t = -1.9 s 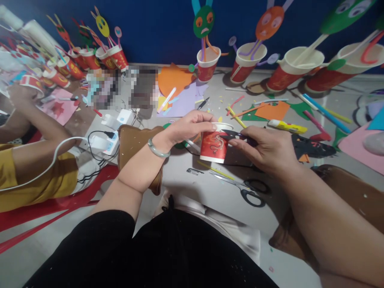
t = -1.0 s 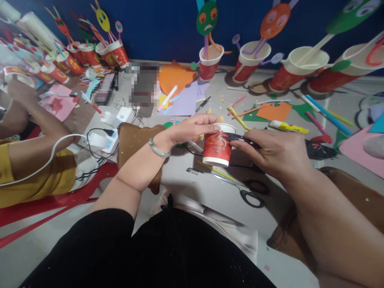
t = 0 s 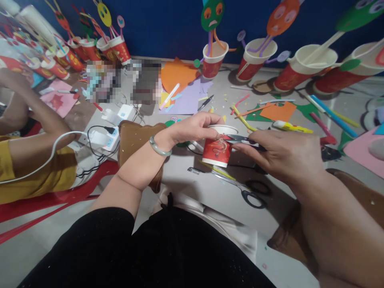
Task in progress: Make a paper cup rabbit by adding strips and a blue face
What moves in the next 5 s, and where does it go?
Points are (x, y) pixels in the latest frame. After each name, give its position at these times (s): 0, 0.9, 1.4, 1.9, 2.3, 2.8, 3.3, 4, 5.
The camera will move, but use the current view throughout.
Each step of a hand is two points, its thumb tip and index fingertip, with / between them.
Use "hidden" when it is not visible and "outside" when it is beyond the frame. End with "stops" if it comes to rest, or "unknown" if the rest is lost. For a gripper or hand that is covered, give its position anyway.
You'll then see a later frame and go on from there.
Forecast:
red paper cup: (218, 147) (215, 154) (214, 155) (218, 152) (220, 148) (222, 143) (223, 137) (226, 139) (223, 144)
small black thread snips: (241, 141) (242, 151) (242, 152) (246, 147) (245, 143) (258, 132) (249, 134) (248, 135) (252, 137)
left hand: (225, 139)/(219, 135) (219, 148)/(219, 141) (221, 152)/(220, 142) (228, 147)/(221, 136) (234, 141)/(221, 132) (238, 132)/(221, 128) (236, 125)/(220, 124) (244, 131)/(220, 126) (242, 132)/(220, 131)
right hand: (233, 146)/(258, 147) (237, 157)/(252, 154) (238, 160)/(258, 155) (237, 151)/(262, 154) (236, 145)/(252, 154) (239, 132)/(256, 141) (237, 136)/(249, 140) (236, 135)/(253, 145) (239, 138)/(256, 142)

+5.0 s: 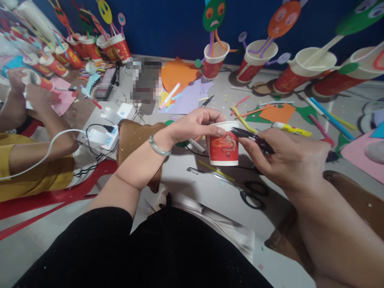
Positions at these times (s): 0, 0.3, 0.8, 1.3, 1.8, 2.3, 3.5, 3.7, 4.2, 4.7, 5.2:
red paper cup: (224, 145) (222, 153) (220, 159) (218, 163) (216, 165) (215, 165) (223, 134) (229, 126) (229, 119) (236, 144) (235, 153)
small black thread snips: (252, 138) (250, 143) (249, 148) (248, 150) (246, 152) (247, 153) (264, 130) (270, 127) (262, 126) (271, 122) (266, 123)
left hand: (243, 132)/(220, 132) (238, 142)/(217, 139) (235, 147)/(212, 144) (232, 153)/(212, 147) (231, 158)/(211, 151) (230, 157)/(212, 150) (229, 114)/(228, 103) (228, 122)/(231, 102) (233, 145)/(233, 91) (238, 132)/(227, 128) (239, 146)/(225, 142)
right hand: (239, 139)/(255, 143) (239, 146)/(256, 148) (239, 149)/(255, 155) (237, 151)/(254, 158) (236, 154)/(255, 161) (240, 156)/(252, 162) (241, 131)/(246, 136) (250, 128)/(250, 131) (243, 132)/(250, 124) (253, 130)/(258, 131) (251, 136)/(254, 133)

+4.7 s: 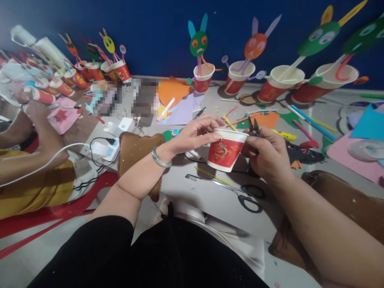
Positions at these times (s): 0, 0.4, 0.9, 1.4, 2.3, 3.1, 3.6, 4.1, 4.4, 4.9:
red paper cup: (227, 150) (227, 157) (221, 138) (223, 135) (228, 131) (236, 125) stops
small black thread snips: (254, 129) (250, 130) (251, 130) (243, 143) (245, 140) (237, 139) stops
left hand: (225, 138)/(217, 136) (227, 151)/(217, 148) (221, 128)/(216, 128) (223, 125)/(213, 128) (225, 126)/(216, 131) (224, 126)/(220, 126) (223, 127)/(223, 125) (223, 128)/(222, 127) (224, 128)/(224, 126) (223, 129)/(224, 129)
right hand: (240, 137)/(245, 137) (240, 142)/(242, 139) (237, 134)/(245, 132) (219, 148)/(233, 133) (226, 142)/(233, 130) (229, 142)/(233, 133) (230, 140)/(235, 133) (229, 141)/(234, 135) (229, 141)/(234, 138) (230, 141)/(235, 139)

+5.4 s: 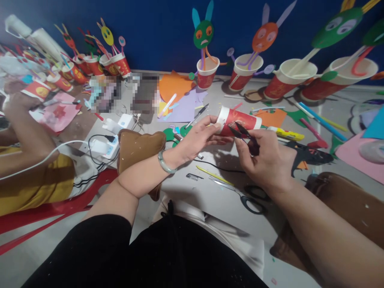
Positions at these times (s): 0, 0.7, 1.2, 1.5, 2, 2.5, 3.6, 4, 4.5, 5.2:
small black thread snips: (245, 134) (257, 137) (244, 137) stops
right hand: (236, 141)/(243, 132) (244, 145)/(251, 133) (233, 140)/(241, 129) stops

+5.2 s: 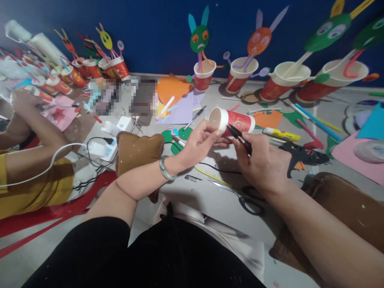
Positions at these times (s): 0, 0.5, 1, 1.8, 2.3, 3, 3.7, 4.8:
red paper cup: (233, 122) (234, 122) (230, 140) (222, 149) (218, 148) (217, 154) (217, 155) (216, 159)
small black thread snips: (240, 138) (241, 137) (257, 140) (257, 140) (243, 142) (239, 145) (240, 146) (243, 147)
left hand: (228, 126)/(217, 132) (231, 127)/(216, 132) (229, 123)/(221, 130) (231, 127)/(217, 137) (231, 131)/(213, 138) (231, 131)/(211, 141) (227, 133)/(210, 142) (230, 134)/(210, 142)
right hand: (232, 140)/(238, 135) (233, 140)/(237, 134) (236, 138)/(247, 134) (235, 145)/(249, 144) (233, 143)/(248, 142) (228, 146)/(252, 155) (229, 147)/(253, 153) (233, 151)/(250, 155)

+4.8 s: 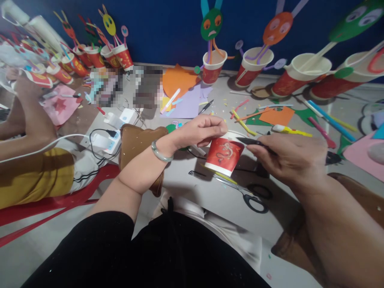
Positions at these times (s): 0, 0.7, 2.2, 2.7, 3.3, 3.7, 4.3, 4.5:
red paper cup: (224, 154) (241, 121) (238, 128) (240, 128) (244, 126) (248, 128) stops
small black thread snips: (254, 143) (251, 135) (254, 142) stops
left hand: (242, 129)/(218, 137) (238, 119)/(230, 125) (237, 133)/(231, 136) (242, 128)/(231, 132) (241, 125)/(232, 129) (241, 128)/(231, 131) stops
right hand: (244, 147)/(260, 152) (245, 140)/(252, 136) (250, 147)/(257, 145) (251, 141)/(258, 143) (251, 138)/(257, 141) (249, 136)/(254, 143) (250, 140)/(261, 145) (250, 140)/(260, 145)

